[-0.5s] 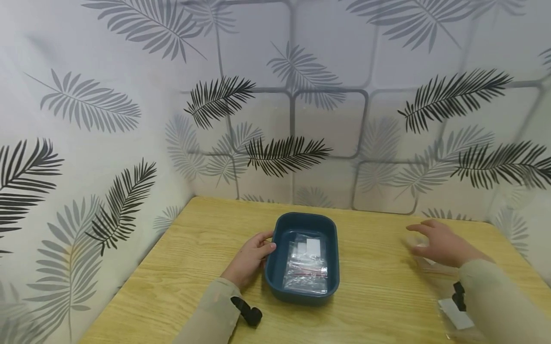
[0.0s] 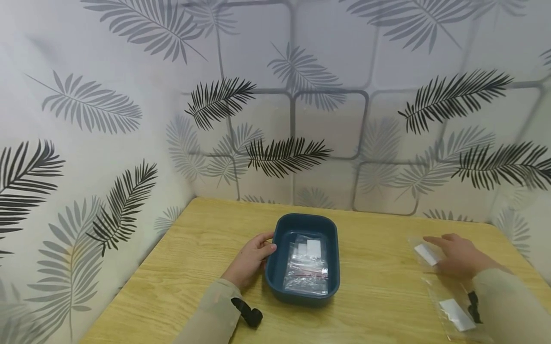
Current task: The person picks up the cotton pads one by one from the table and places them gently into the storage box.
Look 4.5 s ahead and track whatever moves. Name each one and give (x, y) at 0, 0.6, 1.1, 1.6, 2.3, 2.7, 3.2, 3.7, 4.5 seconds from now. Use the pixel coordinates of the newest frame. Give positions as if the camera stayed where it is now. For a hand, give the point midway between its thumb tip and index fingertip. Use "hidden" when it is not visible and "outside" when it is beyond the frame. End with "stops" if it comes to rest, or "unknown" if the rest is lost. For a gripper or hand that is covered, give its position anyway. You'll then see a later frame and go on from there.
cotton pad in clear plastic bag: (426, 254) (423, 256) (422, 256) (418, 255) (417, 255) (408, 251) (372, 239) (340, 237) (316, 237)
right hand: (420, 245) (412, 250) (411, 252) (409, 250) (408, 252) (399, 249) (367, 236) (339, 233) (316, 234)

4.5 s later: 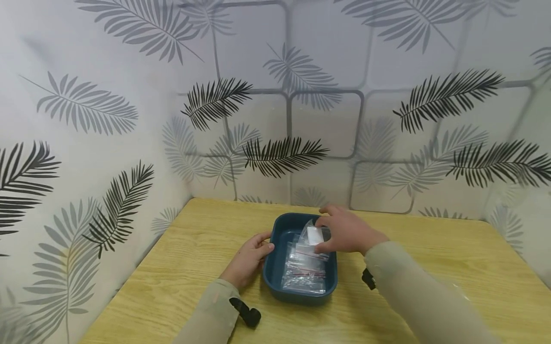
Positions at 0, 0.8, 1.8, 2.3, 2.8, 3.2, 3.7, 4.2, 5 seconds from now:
cotton pad in clear plastic bag: (450, 312) (450, 312) (450, 312) (450, 312) (447, 308) (441, 302) (433, 292) (399, 265) (334, 239)
right hand: (313, 233) (321, 231) (373, 244) (409, 274) (432, 297) (428, 296) (418, 285) (389, 259) (330, 237)

